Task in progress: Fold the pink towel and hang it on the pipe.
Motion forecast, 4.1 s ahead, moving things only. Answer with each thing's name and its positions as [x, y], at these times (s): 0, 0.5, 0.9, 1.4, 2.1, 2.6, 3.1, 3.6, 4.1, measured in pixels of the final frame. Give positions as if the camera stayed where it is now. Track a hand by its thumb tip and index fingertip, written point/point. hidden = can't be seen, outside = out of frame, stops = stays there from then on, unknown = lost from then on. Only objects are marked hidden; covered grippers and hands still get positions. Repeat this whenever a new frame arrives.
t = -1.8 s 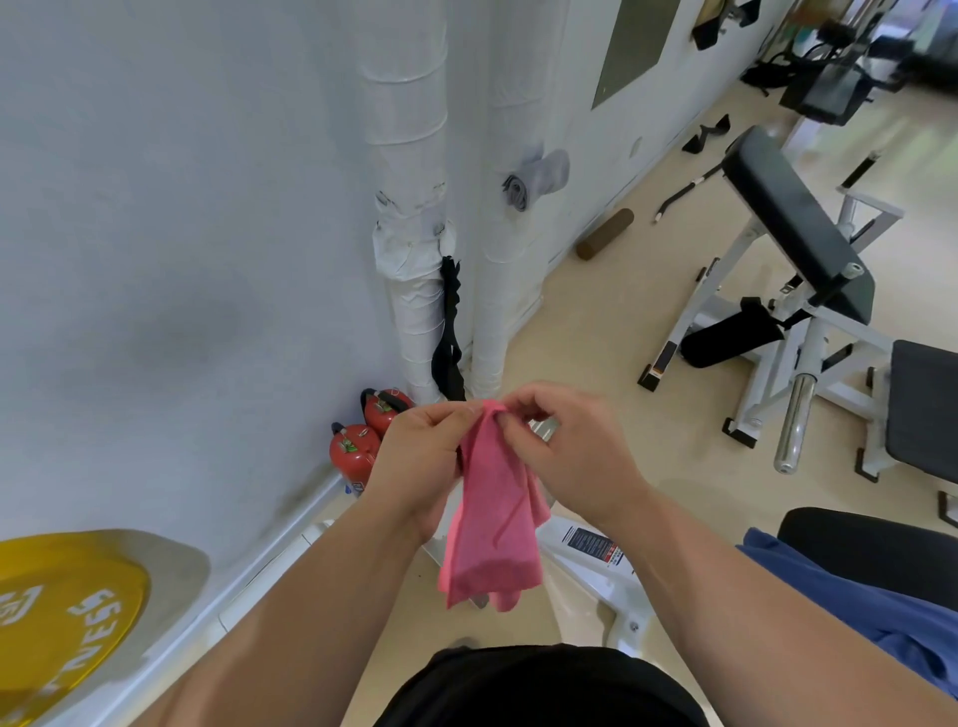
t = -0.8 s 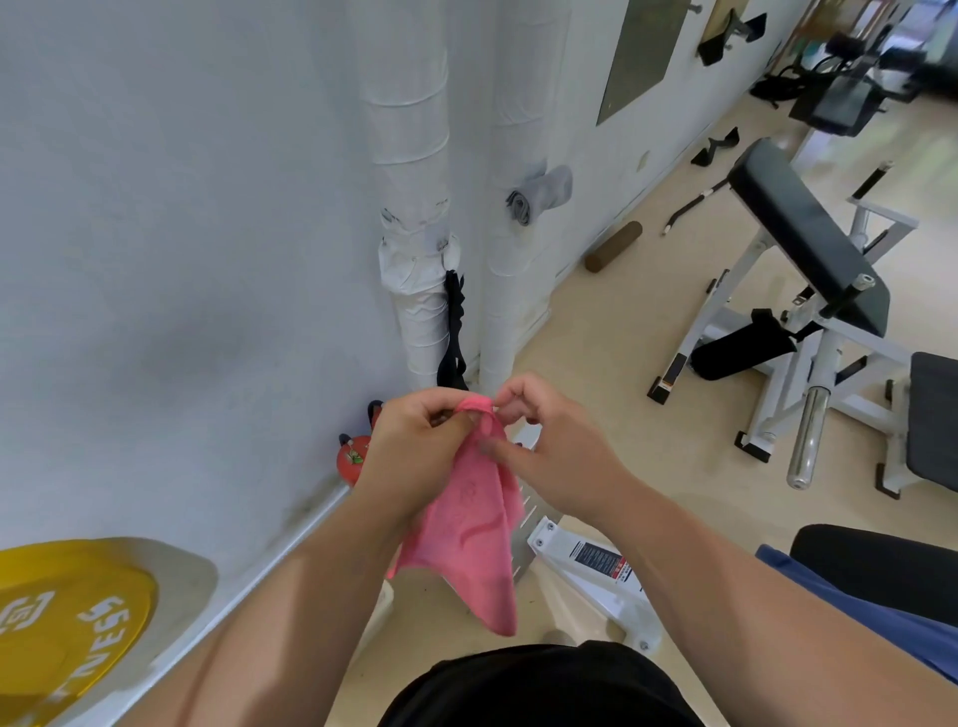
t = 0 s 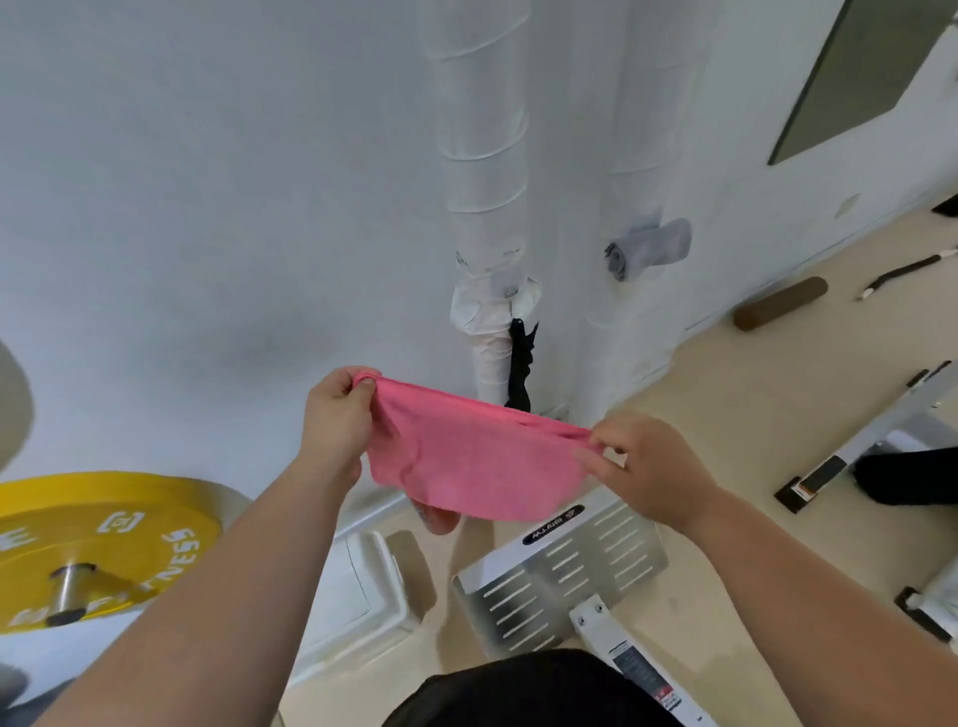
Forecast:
pink towel: [476, 453] [544, 415] [562, 410] [570, 437] [593, 455] [565, 411] [600, 380] [626, 392] [561, 405]
left hand: [366, 384]/[383, 376] [409, 363]/[433, 363] [438, 369]/[456, 373] [548, 372]/[564, 382] [582, 374]/[602, 383] [519, 345]/[535, 357] [571, 353]/[577, 280] [613, 329]/[667, 273] [545, 294]/[589, 301]
right hand: [577, 452]/[596, 470] [646, 344]/[678, 367] [663, 352]/[676, 334] [594, 376]/[581, 371] [585, 382]/[594, 379] [618, 378]/[638, 382] [628, 319]/[653, 300] [640, 318]/[674, 303] [594, 441]/[584, 417]

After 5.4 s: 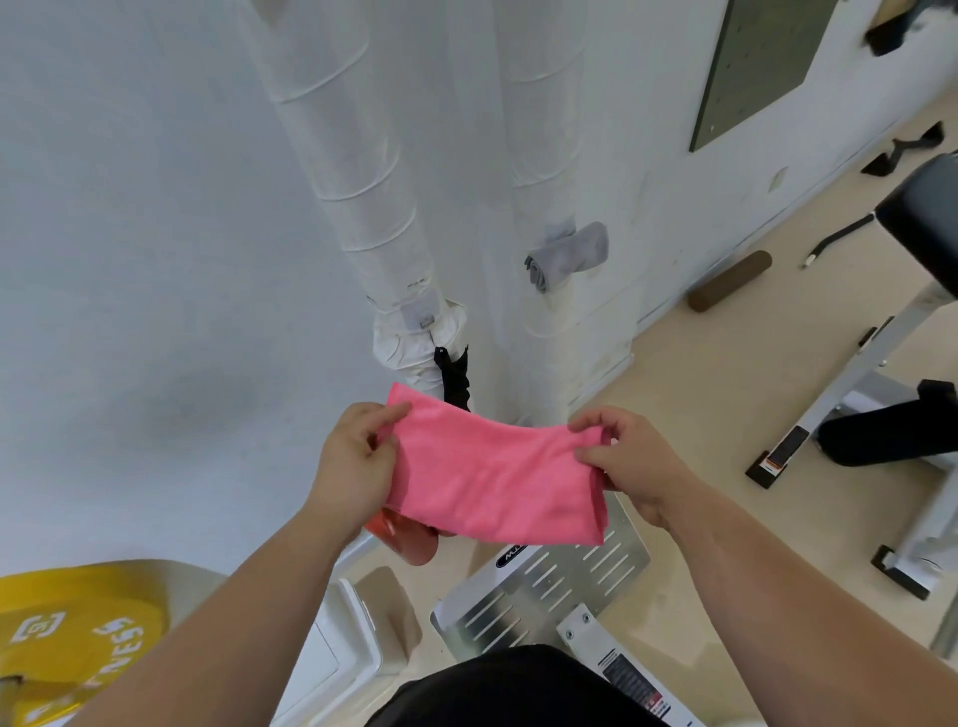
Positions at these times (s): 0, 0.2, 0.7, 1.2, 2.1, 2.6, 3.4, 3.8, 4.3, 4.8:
pink towel: [497, 477] [496, 475] [492, 444] [505, 457] [361, 469] [307, 451] [437, 307] [659, 160] outside outside
left hand: [382, 440]/[412, 409] [430, 445]/[460, 410] [500, 463]/[510, 407] [479, 464]/[505, 423] [301, 450]/[257, 404] [284, 492]/[273, 417] [415, 339]/[411, 310] [626, 170]/[630, 145] outside outside
right hand: [583, 459]/[570, 436] [535, 442]/[528, 416] [501, 416]/[494, 402] [505, 453]/[500, 376] [401, 433]/[384, 422] [324, 490]/[308, 412] [460, 320]/[437, 287] [683, 137]/[678, 116] outside outside

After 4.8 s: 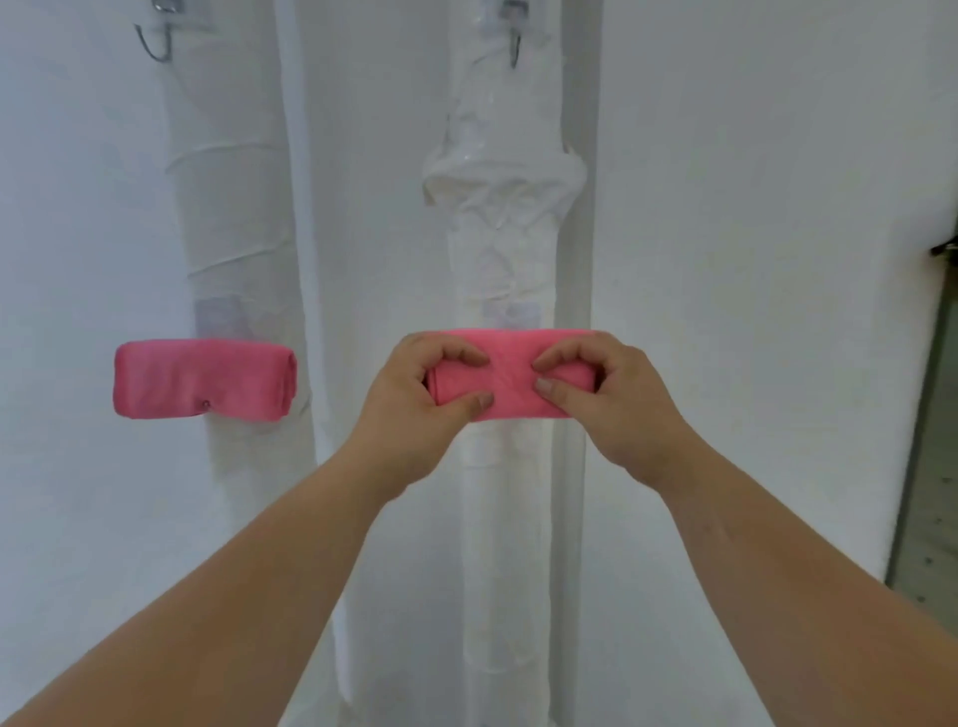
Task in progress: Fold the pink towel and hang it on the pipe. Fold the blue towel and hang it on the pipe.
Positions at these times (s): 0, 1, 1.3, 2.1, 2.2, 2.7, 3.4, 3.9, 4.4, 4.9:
left hand: [487, 402]/[481, 362] [487, 384]/[482, 366] [475, 372]/[488, 340] [473, 400]/[484, 339] [476, 398]/[484, 339] [448, 443]/[443, 372] outside/[223, 679] outside unknown
right hand: [535, 387]/[536, 369] [527, 380]/[528, 369] [539, 367]/[536, 331] [540, 399]/[546, 335] [541, 399]/[550, 337] [531, 447]/[550, 378] outside outside unknown

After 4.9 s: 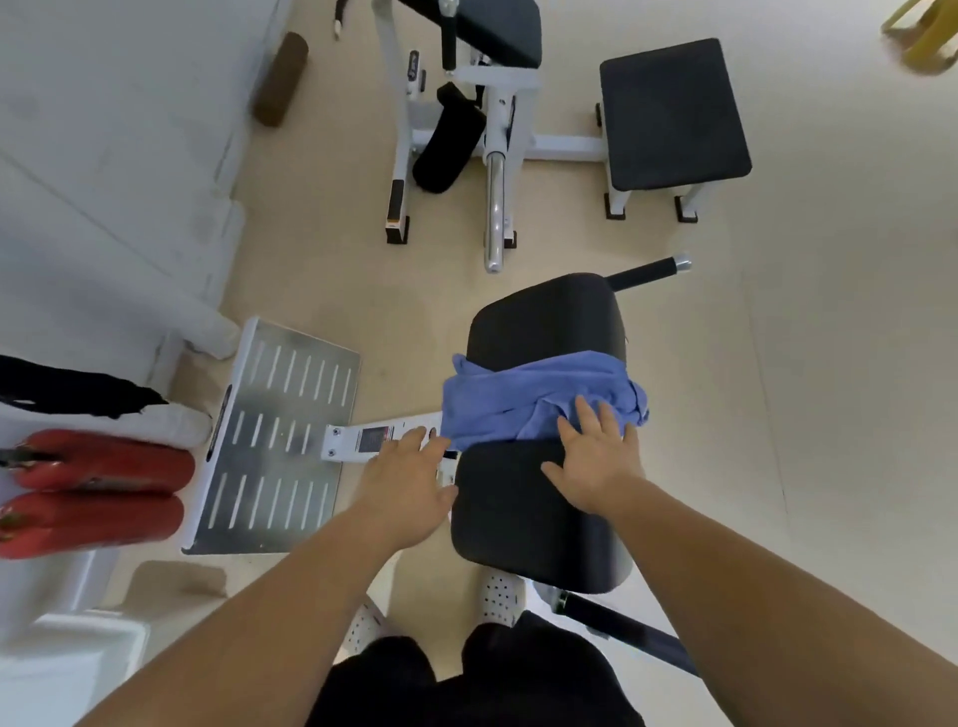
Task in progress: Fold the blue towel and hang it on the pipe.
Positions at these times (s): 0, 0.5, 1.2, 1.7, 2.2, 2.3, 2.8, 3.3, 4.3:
blue towel: [531, 399] [556, 398] [402, 491] [119, 579] outside outside outside outside outside
left hand: [457, 481]/[444, 433] [545, 476]/[522, 409] [392, 423]/[371, 449] outside outside outside outside outside outside
right hand: [543, 453]/[561, 406] [574, 436]/[559, 434] [455, 421]/[467, 443] [23, 481]/[64, 504] outside outside outside outside outside

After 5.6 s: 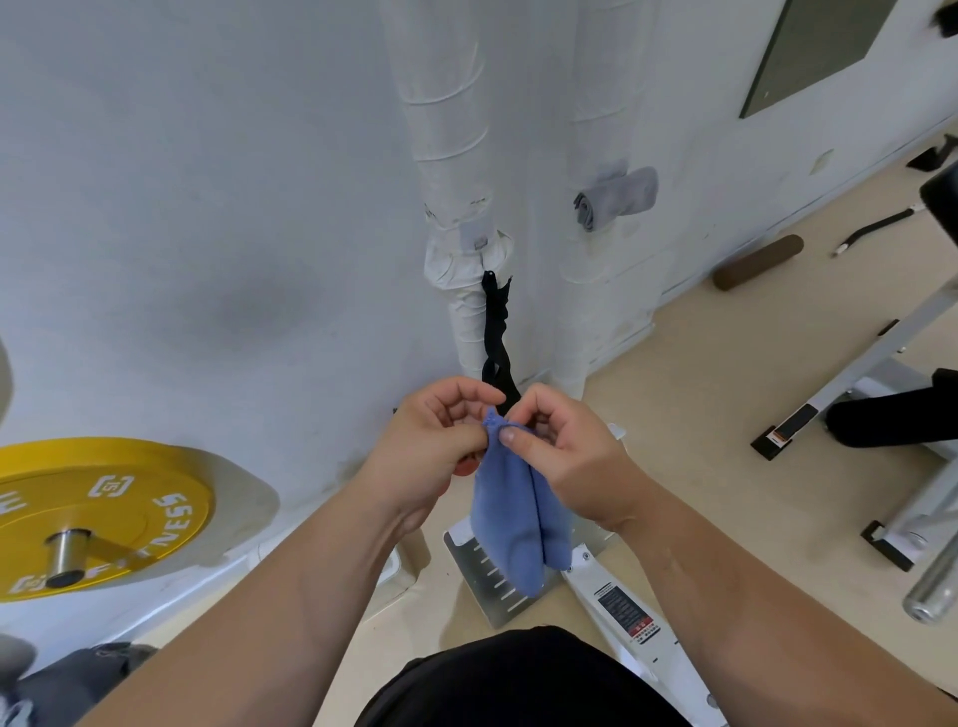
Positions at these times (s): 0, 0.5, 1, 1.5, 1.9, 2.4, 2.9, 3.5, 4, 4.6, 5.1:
blue towel: [516, 507] [520, 475] [502, 483] [444, 418] [444, 386] [506, 382] [499, 431] [493, 461] [506, 480] [496, 427] [520, 410]
left hand: [495, 432]/[501, 405] [487, 403]/[489, 392] [488, 395]/[490, 380] [354, 314]/[368, 290] [300, 287]/[317, 258] [352, 329]/[369, 315] [414, 348]/[427, 332] [472, 373]/[465, 345] [510, 404]/[503, 373] [416, 361]/[466, 355] [407, 314]/[439, 316]
right hand: [504, 426]/[513, 432] [505, 406]/[518, 419] [501, 398]/[511, 409] [513, 444]/[542, 444] [574, 376]/[604, 377] [635, 323]/[646, 307] [583, 343]/[555, 340] [489, 391]/[498, 383] [493, 403]/[521, 396] [550, 367]/[583, 369] [557, 336]/[547, 315]

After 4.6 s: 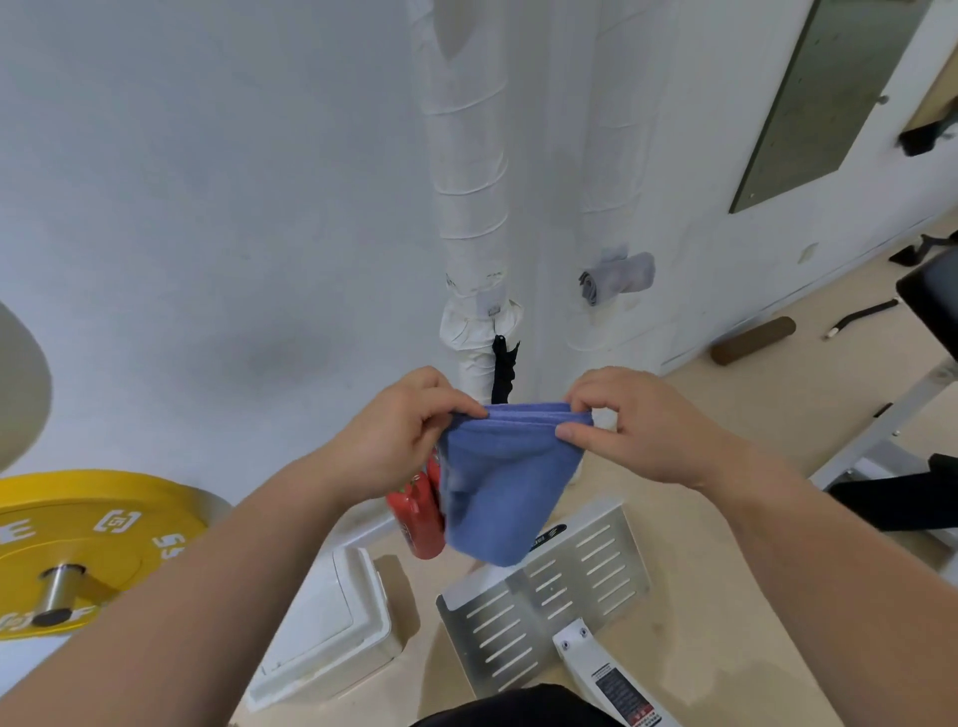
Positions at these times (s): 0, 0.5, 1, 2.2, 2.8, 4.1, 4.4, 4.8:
blue towel: [506, 477] [529, 461] [516, 430] [549, 454] [501, 464] [527, 468] [511, 450] [533, 470]
left hand: [436, 413]/[482, 410] [432, 371]/[462, 374] [435, 350]/[468, 356] [532, 393]/[579, 326] [432, 380]/[466, 378] [517, 439]/[535, 409] [522, 451]/[529, 404] [518, 440]/[541, 367]
right hand: [556, 425]/[585, 428] [564, 398]/[556, 379] [576, 397]/[595, 395] [565, 355]/[592, 346] [569, 522]/[554, 497] [532, 436]/[531, 392] [541, 434]/[555, 364] [554, 437]/[562, 361]

